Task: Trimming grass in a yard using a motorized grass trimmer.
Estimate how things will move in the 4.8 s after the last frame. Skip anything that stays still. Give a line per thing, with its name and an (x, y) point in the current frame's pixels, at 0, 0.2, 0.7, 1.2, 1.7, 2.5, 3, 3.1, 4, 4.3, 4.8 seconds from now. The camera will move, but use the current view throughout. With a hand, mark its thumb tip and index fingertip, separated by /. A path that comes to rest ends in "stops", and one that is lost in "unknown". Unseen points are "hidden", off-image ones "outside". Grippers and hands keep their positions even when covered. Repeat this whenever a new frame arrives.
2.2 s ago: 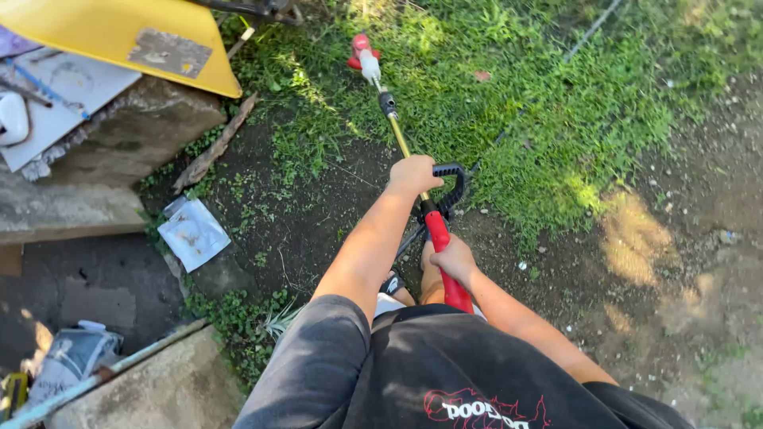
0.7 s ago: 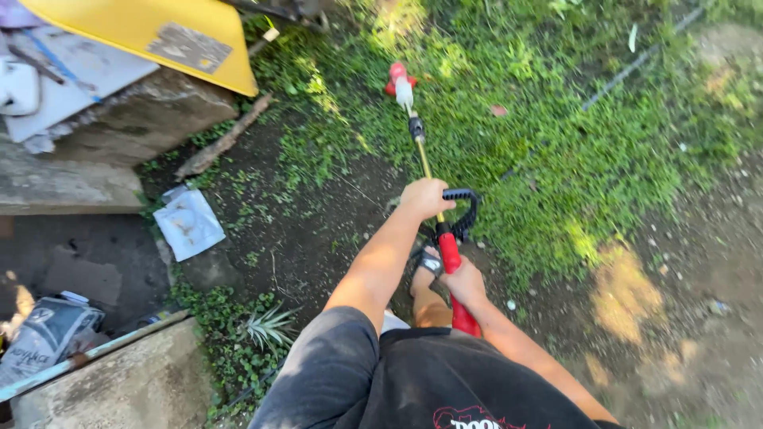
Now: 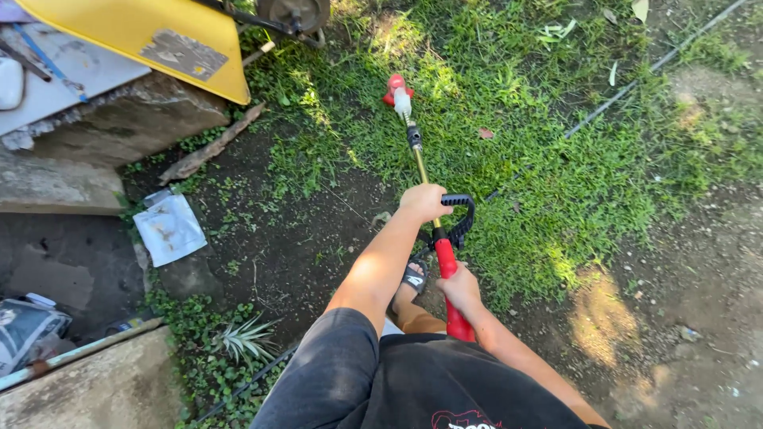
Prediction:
red grass trimmer with metal shaft and black loop handle: (433, 207) (436, 207) (410, 198) (387, 192) (376, 189) (333, 186) (312, 178) (311, 177) (311, 161) (301, 160) (301, 161)
left hand: (450, 212)/(440, 204) (452, 212)/(443, 204) (430, 203)/(419, 197) (409, 193)/(399, 188) (392, 189)/(383, 185) (347, 184)/(338, 180) (325, 177)/(314, 173) (322, 176)/(312, 173) (324, 161)/(314, 158) (313, 160)/(304, 156) (313, 160)/(303, 159)
right hand: (438, 284)/(446, 270) (441, 283)/(449, 270) (426, 274)/(433, 262) (408, 266)/(413, 254) (403, 263)/(408, 247) (367, 254)/(372, 238) (345, 246)/(349, 228) (344, 245)/(348, 227) (340, 232)/(347, 215) (323, 230)/(337, 214) (328, 229)/(338, 215)

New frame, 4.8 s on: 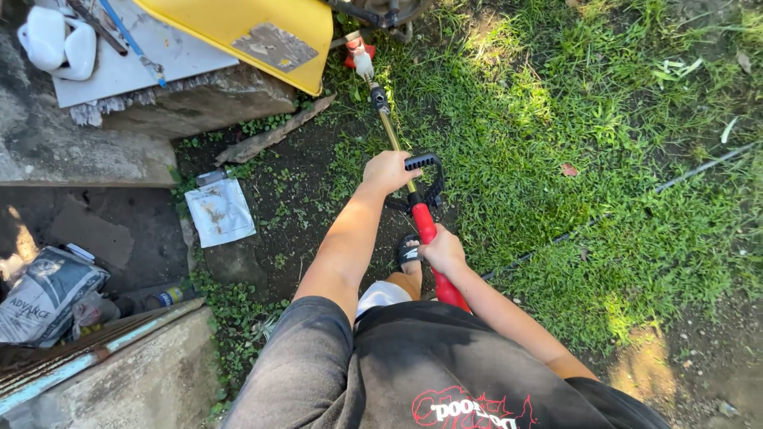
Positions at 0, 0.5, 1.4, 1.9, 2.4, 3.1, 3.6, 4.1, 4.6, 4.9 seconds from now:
red grass trimmer with metal shaft and black loop handle: (405, 172) (417, 183) (429, 216) (427, 216) (414, 215) (416, 215) (453, 219) (447, 244) (436, 268) (439, 277)
left hand: (420, 174)/(407, 170) (430, 186)/(417, 181) (445, 216)/(434, 209) (443, 219)/(433, 212) (429, 217)/(419, 210) (430, 217)/(420, 211) (468, 226)/(459, 217) (465, 251)/(455, 243) (456, 274)/(445, 266) (460, 285)/(449, 276)
right hand: (417, 248)/(427, 234) (434, 262)/(441, 244) (443, 290)/(455, 279) (445, 294)/(451, 276) (432, 290)/(438, 275) (432, 294)/(440, 276) (454, 300)/(463, 286) (462, 324)/(469, 309) (460, 347)/(466, 330) (460, 361)/(468, 344)

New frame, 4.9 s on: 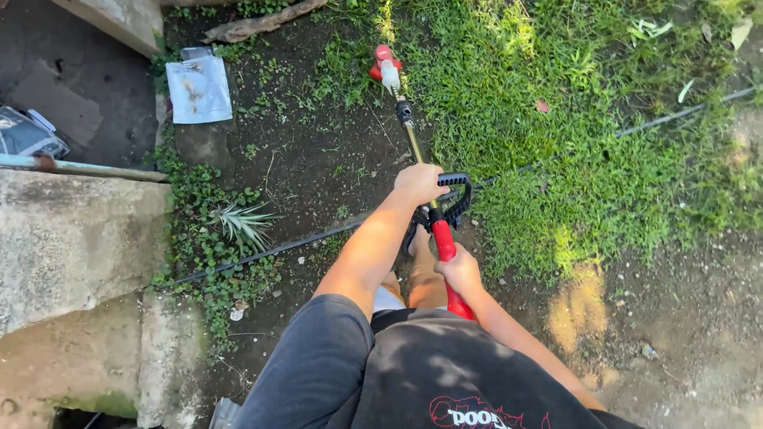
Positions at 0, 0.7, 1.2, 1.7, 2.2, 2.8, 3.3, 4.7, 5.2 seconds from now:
red grass trimmer with metal shaft and black loop handle: (427, 185) (432, 210) (424, 216) (447, 208) (436, 206) (415, 213) (436, 202) (411, 197) (409, 199)
left hand: (447, 193)/(437, 185) (447, 213)/(436, 207) (441, 218)/(429, 214) (462, 213)/(451, 206) (451, 209)/(440, 202) (431, 214)/(420, 208) (450, 204)/(440, 196) (423, 197)/(412, 190) (426, 200)/(415, 193)
right hand: (437, 267)/(446, 254) (450, 285)/(457, 268) (455, 287)/(459, 272) (460, 286)/(466, 271) (455, 282)/(459, 267) (442, 288)/(446, 269) (452, 277)/(458, 261) (431, 267)/(440, 251) (435, 272)/(441, 256)

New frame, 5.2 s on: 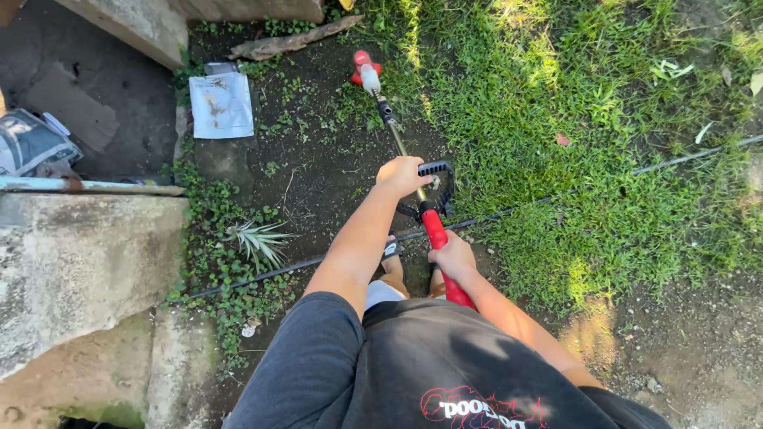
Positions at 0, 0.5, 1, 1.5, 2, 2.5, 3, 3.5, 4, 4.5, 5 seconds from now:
red grass trimmer with metal shaft and black loop handle: (415, 179) (416, 187) (432, 195) (425, 209) (421, 216) (435, 216) (434, 215) (415, 216) (434, 214) (410, 217) (394, 222)
left hand: (432, 182)/(421, 174) (432, 189)/(424, 180) (447, 200)/(437, 192) (442, 212)/(431, 204) (435, 216)/(424, 210) (450, 219)/(441, 210) (448, 219)/(437, 211) (431, 217)/(420, 211) (446, 217)/(436, 209) (425, 217)/(414, 211) (408, 221)/(397, 214)
right hand: (431, 256)/(438, 241) (433, 263)/(439, 249) (447, 273)/(454, 260) (442, 284)/(449, 270) (432, 286)/(445, 272) (445, 293)/(453, 278) (445, 292)/(454, 277) (435, 289)/(441, 272) (439, 288)/(450, 275) (430, 289)/(437, 274) (410, 295)/(418, 279)

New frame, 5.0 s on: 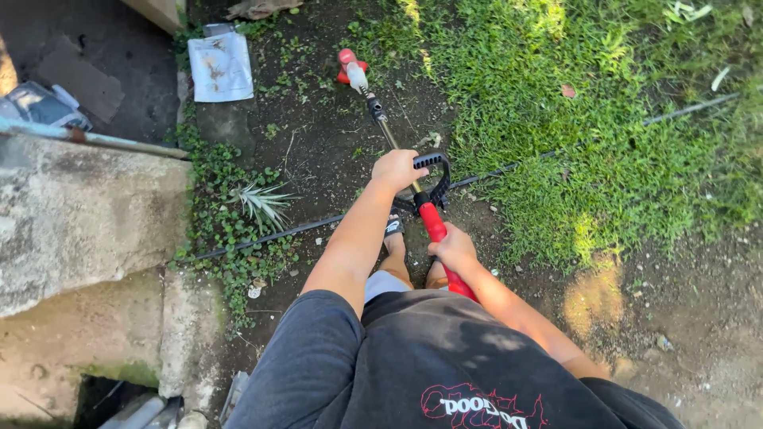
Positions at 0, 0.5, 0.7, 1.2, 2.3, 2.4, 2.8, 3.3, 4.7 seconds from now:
red grass trimmer with metal shaft and black loop handle: (411, 175) (439, 182) (460, 189) (501, 213) (512, 118) (516, 109) (526, 81) (548, 58) (601, 46)
left hand: (426, 173)/(414, 167) (454, 188)/(446, 177) (475, 200)/(468, 187) (512, 231)/(511, 218) (524, 134)/(519, 121) (529, 123)/(525, 111) (542, 98)/(535, 86) (561, 80)/(556, 66) (606, 66)/(605, 52)
right hand: (430, 249)/(438, 233) (427, 257)/(439, 246) (433, 263)/(447, 253) (451, 275)/(464, 273) (469, 191)/(483, 184) (474, 183)/(487, 176) (484, 162)/(497, 157) (495, 137)/(508, 134) (525, 107)/(538, 110)

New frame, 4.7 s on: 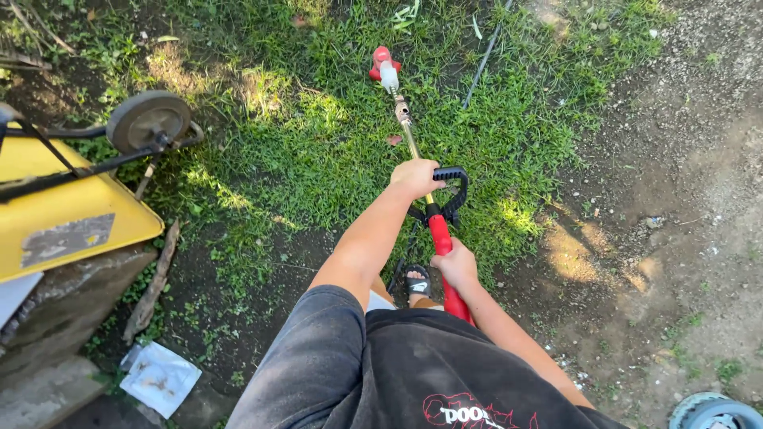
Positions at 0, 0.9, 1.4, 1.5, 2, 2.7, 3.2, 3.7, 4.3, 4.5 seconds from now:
red grass trimmer with metal shaft and black loop handle: (426, 184) (407, 163) (374, 174) (375, 176) (400, 190) (404, 172) (376, 134) (350, 116) (351, 89) (358, 82)
left hand: (443, 189)/(432, 181) (423, 169)/(414, 160) (393, 176)/(383, 169) (394, 177)/(383, 171) (420, 193)/(409, 186) (420, 171)/(409, 164) (394, 137)/(386, 127) (367, 117)/(356, 112) (368, 91)/(357, 85) (375, 83)/(362, 79)
right hand: (433, 262)/(442, 248) (416, 245)/(425, 230) (398, 251)/(406, 235) (399, 253)/(405, 237) (429, 267)/(434, 249) (424, 246)/(432, 231) (399, 214)/(406, 200) (371, 194)/(381, 182) (381, 170)/(388, 155) (390, 163)/(396, 149)

